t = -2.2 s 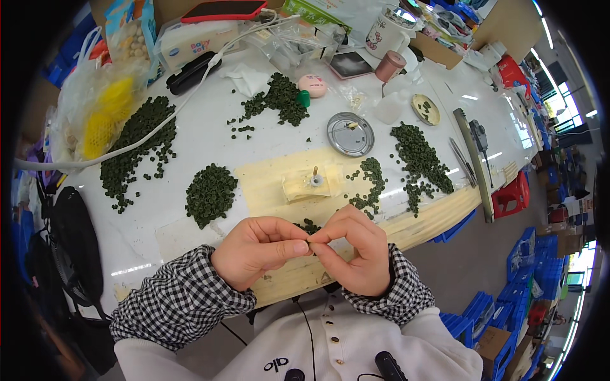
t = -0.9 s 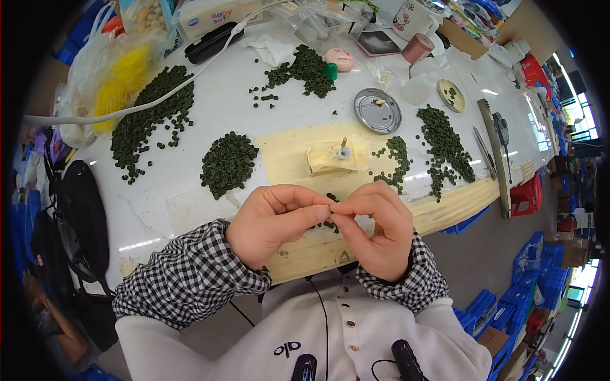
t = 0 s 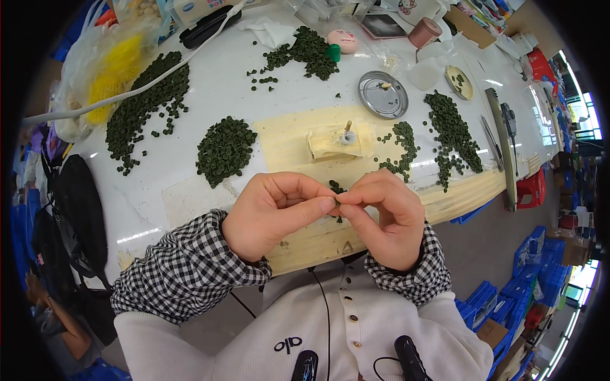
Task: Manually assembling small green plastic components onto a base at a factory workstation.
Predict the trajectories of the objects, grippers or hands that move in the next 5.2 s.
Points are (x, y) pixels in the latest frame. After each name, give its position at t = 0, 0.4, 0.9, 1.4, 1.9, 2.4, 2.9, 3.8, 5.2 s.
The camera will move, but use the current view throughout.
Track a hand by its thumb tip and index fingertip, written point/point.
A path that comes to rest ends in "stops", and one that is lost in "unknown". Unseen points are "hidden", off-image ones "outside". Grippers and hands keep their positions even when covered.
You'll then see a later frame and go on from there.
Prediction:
small green plastic piece: (337, 201) (338, 203) (338, 203) (331, 201) (325, 200) (318, 199) hidden hidden hidden
left hand: (326, 204)/(334, 202) (324, 208)/(331, 203) (325, 207)/(328, 204) (311, 196)/(324, 191) (314, 189)/(337, 177) (318, 194)/(344, 186) (312, 187)/(339, 191) (313, 192)/(332, 191) (326, 204)/(329, 191)
right hand: (345, 208)/(344, 199) (346, 210)/(341, 197) (352, 203)/(348, 190) (380, 201)/(384, 194) (369, 196)/(378, 190) (388, 182)/(392, 181) (384, 185)/(385, 174) (361, 213)/(361, 200) (350, 201)/(347, 192)

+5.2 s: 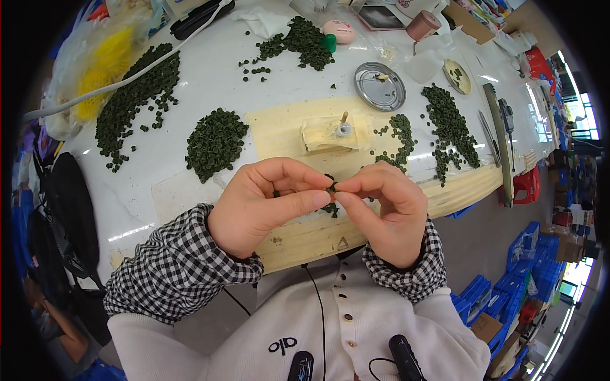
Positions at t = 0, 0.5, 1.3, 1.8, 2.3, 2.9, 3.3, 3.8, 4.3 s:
small green plastic piece: hidden (272, 191) hidden hidden hidden hidden hidden hidden (262, 183)
small green plastic piece: (331, 190) (326, 190) (322, 182) (340, 217) hidden hidden hidden hidden (315, 178)
left hand: (321, 200)/(324, 186) (315, 201)/(315, 190) (313, 190)/(311, 179) (329, 218)/(333, 216) (319, 199)/(334, 197) (316, 199)/(329, 198) (314, 196)/(327, 193) (313, 199)/(321, 197) (303, 185)/(310, 182)
right hand: (345, 196)/(343, 186) (341, 193)/(340, 183) (338, 201)/(330, 180) (345, 219)/(346, 207) (339, 198)/(338, 185) (332, 203)/(336, 190) (330, 198)/(330, 181) (333, 204)/(333, 184) (330, 183)/(327, 177)

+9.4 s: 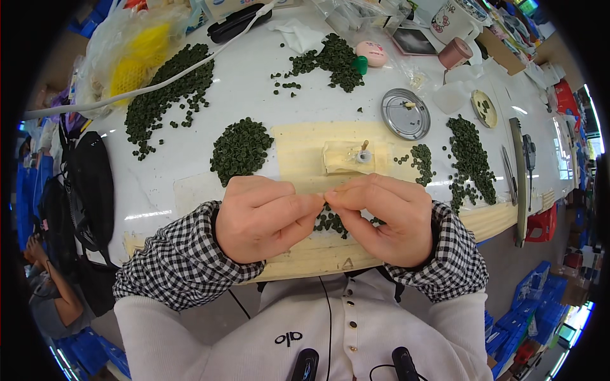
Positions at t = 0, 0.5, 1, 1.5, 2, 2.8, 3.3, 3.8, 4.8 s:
left hand: (309, 209)/(318, 201) (312, 201)/(318, 196) (310, 207)/(315, 195) (315, 213)/(313, 201) (314, 211)/(311, 198) (307, 202)/(312, 186) (306, 204)/(317, 188) (305, 211)/(320, 204) (297, 202)/(318, 199)
right hand: (345, 207)/(339, 198) (343, 198)/(338, 188) (340, 199)/(335, 189) (340, 204)/(330, 192) (339, 204)/(327, 195) (344, 201)/(336, 189) (343, 196)/(339, 185) (343, 205)/(334, 196) (346, 203)/(337, 193)

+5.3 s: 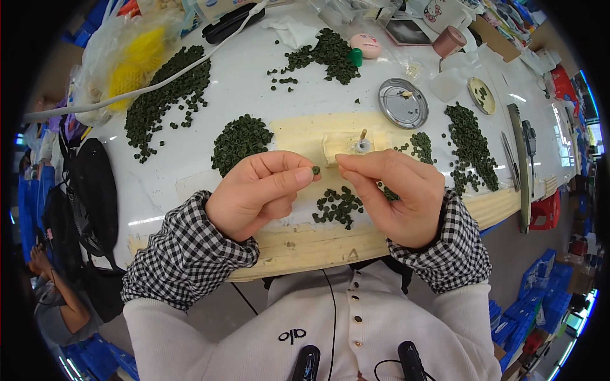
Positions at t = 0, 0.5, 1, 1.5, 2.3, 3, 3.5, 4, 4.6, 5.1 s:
left hand: (303, 173)/(313, 178) (308, 195)/(303, 191) unknown
right hand: (356, 173)/(347, 157) (355, 171)/(350, 156) (355, 169)/(350, 153) (464, 187)/(458, 168) (381, 184)/(390, 178) (457, 177)/(457, 166) (421, 194)/(422, 183) (419, 194)/(418, 180) (375, 209)/(373, 194) (381, 194)/(370, 183)

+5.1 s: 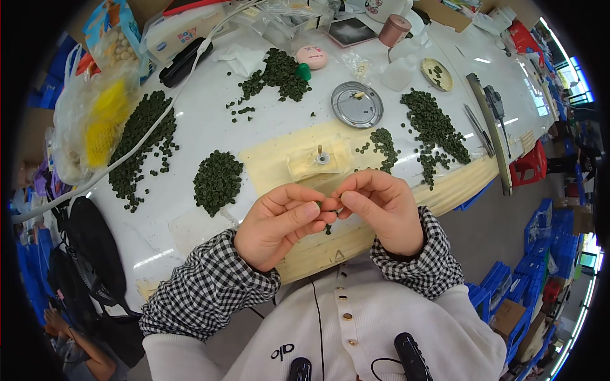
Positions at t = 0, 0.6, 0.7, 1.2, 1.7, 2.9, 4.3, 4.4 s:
left hand: (304, 206)/(318, 197) (311, 209)/(324, 202) (312, 210)/(322, 202) (315, 212)/(324, 202) (316, 216)/(320, 200) (308, 214)/(316, 201) (317, 212)/(321, 213) (317, 213)/(321, 214)
right hand: (348, 198)/(337, 190) (346, 210)/(345, 201) (345, 211)/(346, 200) (347, 210)/(346, 200) (336, 204)/(338, 199) (340, 219)/(331, 203) (335, 214)/(334, 204) (335, 214)/(334, 204)

